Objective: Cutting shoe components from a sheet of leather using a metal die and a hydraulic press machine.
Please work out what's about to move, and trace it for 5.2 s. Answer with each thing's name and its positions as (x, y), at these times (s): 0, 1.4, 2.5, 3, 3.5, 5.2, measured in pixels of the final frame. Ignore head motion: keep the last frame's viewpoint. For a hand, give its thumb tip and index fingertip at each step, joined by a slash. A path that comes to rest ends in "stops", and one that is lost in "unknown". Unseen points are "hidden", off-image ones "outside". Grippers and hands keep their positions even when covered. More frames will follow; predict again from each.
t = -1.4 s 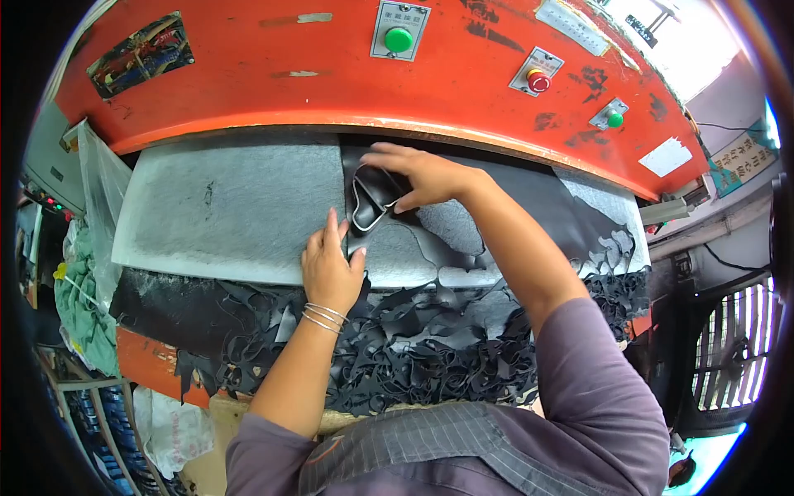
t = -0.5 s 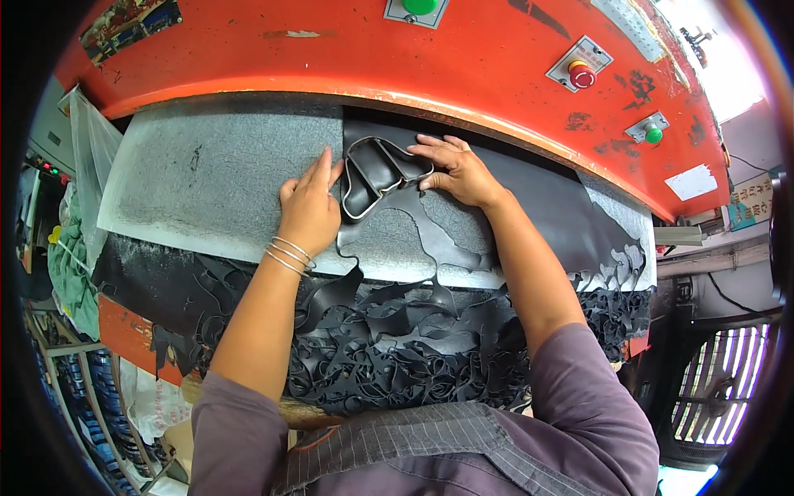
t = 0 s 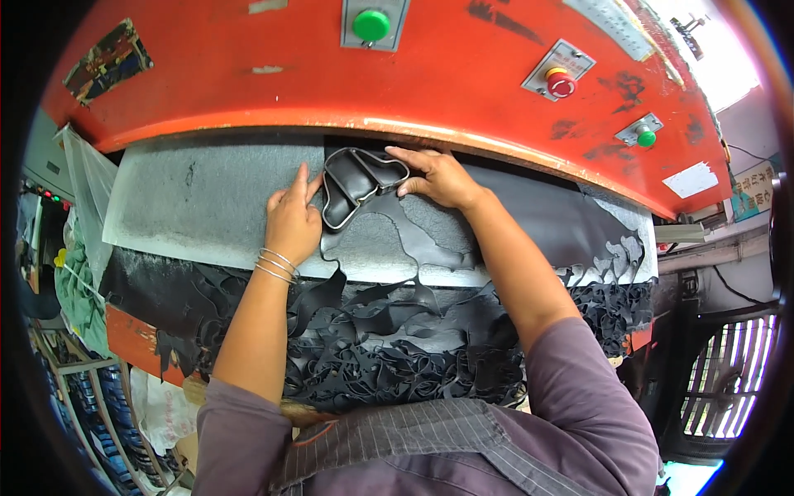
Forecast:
metal cutting die: (360, 181) hidden (481, 188) (484, 221) (494, 223) (484, 217)
black leather sheet: (521, 211) (521, 211) (468, 166) (514, 183) (517, 183) (540, 216)
sliding press table with cutting board: (372, 270) (392, 264) (438, 270) stops
left hand: (306, 208)/(301, 162) (334, 415)/(331, 409) (325, 249)/(326, 231) (466, 253)/(464, 242) (459, 250)/(464, 238) (455, 241)/(458, 228)
right hand: (399, 196)/(389, 150) (390, 416)/(390, 409) (478, 197)/(491, 161) (518, 253)/(509, 255) (506, 266)/(523, 230) (586, 236)/(604, 223)

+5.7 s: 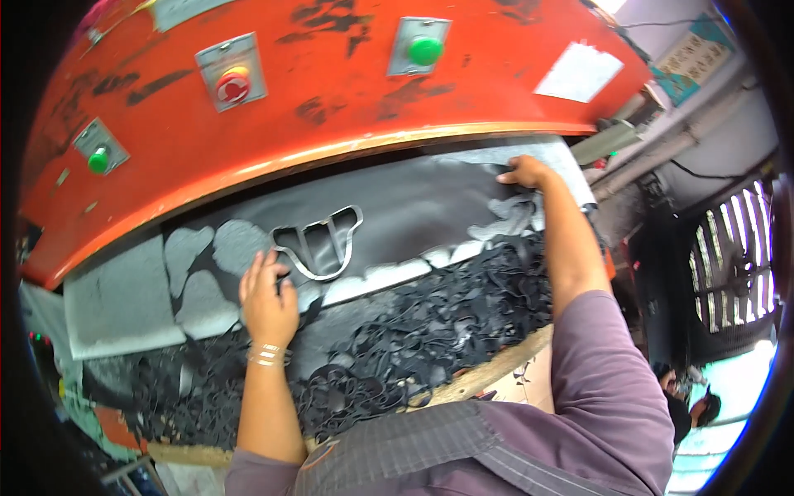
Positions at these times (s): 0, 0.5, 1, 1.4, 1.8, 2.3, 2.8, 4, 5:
metal cutting die: (318, 243) (323, 255) (313, 266) (300, 263) (287, 265) (255, 301) (255, 301) (293, 244) (344, 246)
black leather sheet: (385, 213) (322, 215) (283, 232) (346, 205) stops
left hand: (282, 285)/(280, 274) (280, 292)/(279, 283) (277, 291)/(276, 282) (282, 294)/(284, 287) (284, 293)/(286, 288) (265, 291)/(262, 281) (119, 269)/(127, 296) (315, 313)/(291, 280) (348, 315)/(340, 303)
right hand: (497, 180)/(506, 169) (366, 268)/(351, 224) (332, 283)/(309, 264) (329, 308)/(321, 238) (323, 296)/(319, 242) (327, 293)/(333, 221) (418, 184)/(461, 128) (292, 249)/(308, 210) (369, 289)/(383, 247)

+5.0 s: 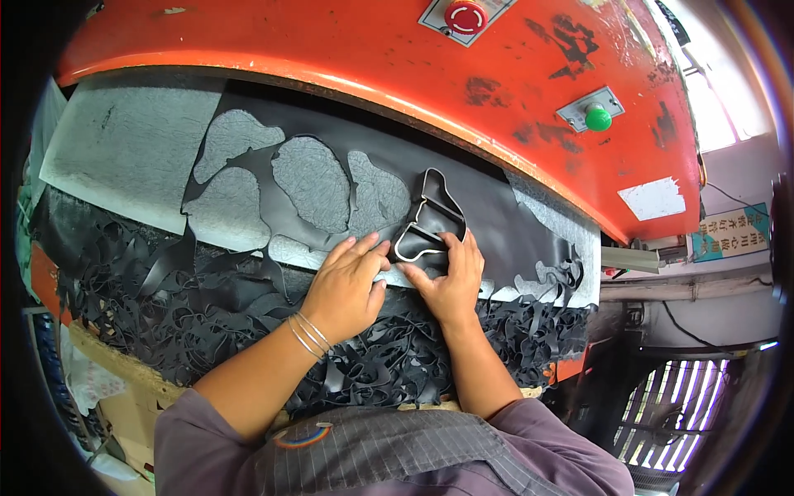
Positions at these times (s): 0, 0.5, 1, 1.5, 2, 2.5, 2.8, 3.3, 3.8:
metal cutting die: (432, 217) (437, 220) (435, 307) (435, 259) (435, 225) (480, 219) (485, 227) (479, 226) (492, 265)
sliding press table with cutting board: (323, 267) (323, 267) (323, 267) (337, 257) (361, 263) stops
left hand: (381, 285)/(382, 269) (377, 281)/(379, 255) (139, 104)/(131, 147) (354, 416)/(338, 401) (376, 321)/(363, 304) (430, 289)/(421, 270) (430, 308)/(431, 287) (429, 307)/(428, 287) (150, 26)/(143, 61)
right hand: (404, 268)/(443, 236) (405, 264)/(449, 230) (637, 210)/(686, 224) (365, 411)/(374, 399) (400, 245)/(452, 217) (454, 231)/(489, 200) (447, 270)/(483, 231) (445, 270)/(479, 233) (588, 200)/(611, 199)

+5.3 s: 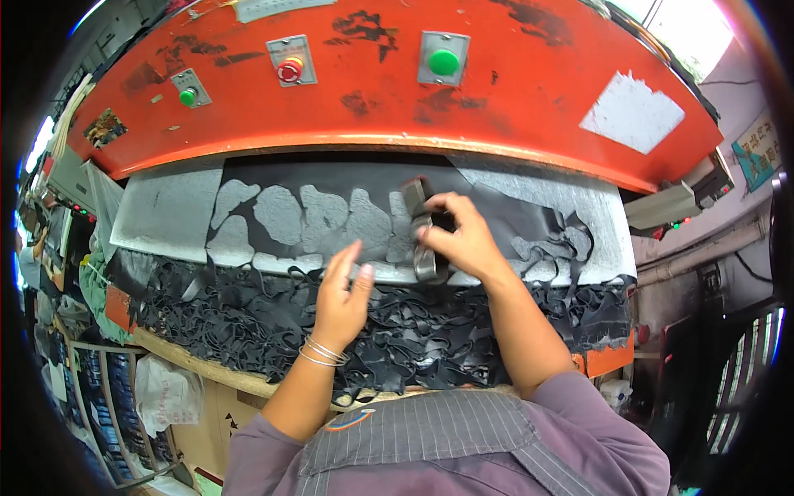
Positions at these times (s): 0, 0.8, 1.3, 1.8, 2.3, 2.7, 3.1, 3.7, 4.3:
metal cutting die: (424, 229) (460, 220) (465, 221) (461, 229) (450, 241) (450, 241) (450, 241) (441, 204) (494, 211)
sliding press table with cutting board: (360, 279) (360, 279) (360, 279) (360, 279) (360, 279) (368, 269) (388, 266) (388, 276) (388, 276)
stack of cut black leather pieces: hidden (360, 291) (391, 311) (388, 315) (173, 197) (387, 385) (379, 379) (409, 269) (464, 253)
left hand: (373, 272)/(366, 248) (354, 255)/(347, 260) (407, 289)/(405, 282) (395, 282)/(396, 290) (148, 176)/(153, 176) (379, 399)/(369, 385) (378, 391)/(368, 381) (412, 274)/(412, 247) (467, 264)/(461, 247)
right hand: (423, 240)/(432, 210) (447, 225)/(468, 205) (448, 267)/(474, 228) (446, 269)/(469, 228) (447, 180)/(482, 172) (407, 405)/(415, 379) (405, 392)/(409, 372) (441, 208)/(458, 187) (515, 228)/(496, 205)

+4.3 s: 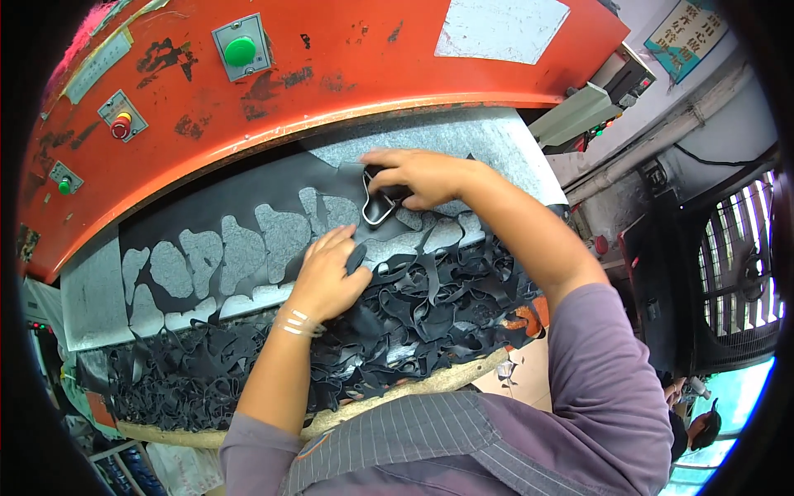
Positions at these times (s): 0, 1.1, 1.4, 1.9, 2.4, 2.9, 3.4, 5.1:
metal cutting die: (383, 195) (398, 202) (398, 202) (398, 202) (398, 202) (391, 204) (388, 334) (273, 379)
black leather sheet: (279, 192) (279, 192) (279, 192) (279, 192) (279, 192) (279, 192) (279, 192) (230, 264)
sliding press table with cutting board: (316, 291) (316, 291) (316, 291) (316, 291) (291, 284) (281, 290) stops
stack of cut black leather pieces: (355, 259) (301, 252) (90, 286) (272, 423) (320, 430) (310, 312) (360, 364) hidden
left hand: (360, 271)/(352, 252) (278, 248)/(293, 247) (67, 282)/(73, 281) (262, 401)/(256, 393) (332, 413)/(329, 408) (330, 312)/(324, 309) (370, 353)/(365, 339) (164, 451)/(160, 444)
right hand: (413, 206)/(381, 189) (430, 198)/(448, 151) (310, 216)/(319, 145) (381, 420)/(376, 388) (414, 416)/(393, 397) (421, 216)/(378, 202) (402, 382)/(387, 340) (334, 293)/(347, 254)

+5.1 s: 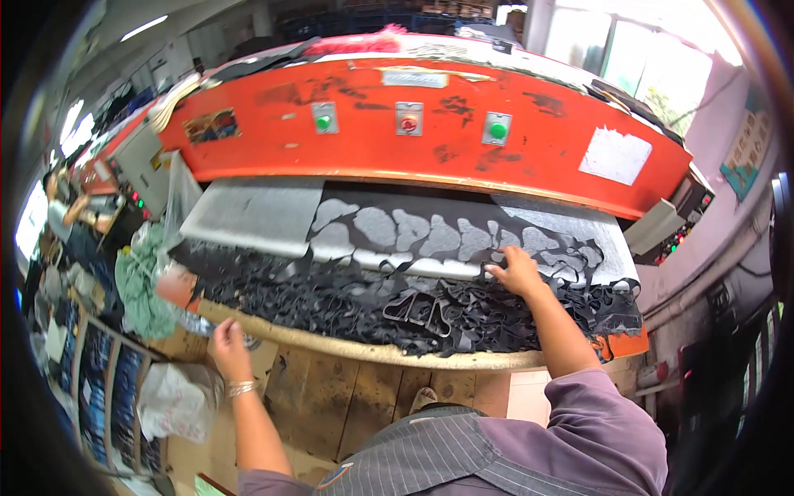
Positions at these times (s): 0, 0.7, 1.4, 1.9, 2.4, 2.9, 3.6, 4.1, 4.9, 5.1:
metal cutting die: (418, 314) (418, 314) (418, 314) (407, 303) (484, 224) (464, 225) (465, 214) (466, 215) (470, 209) hidden
black leather sheet: (440, 217) (449, 207) (423, 212) (425, 214) (425, 188) (425, 188) (425, 188) (425, 188) (425, 188) hidden
left hand: (234, 331)/(230, 327) (327, 232)/(318, 229) (312, 214)/(313, 220) (322, 208)/(309, 211) (401, 228)/(402, 210) (406, 323)/(412, 298) (431, 228)/(438, 201) (433, 228)/(438, 202) (295, 130)/(296, 141) (300, 154)/(297, 169)
right hand: (485, 271)/(498, 253) (542, 266)/(547, 264) (476, 288)/(488, 263) (418, 320)/(417, 280) (504, 233)/(472, 198) (471, 218)/(446, 211) (471, 250)/(482, 233) (472, 252)/(483, 235) (498, 159)/(517, 155) (489, 177)/(504, 182)

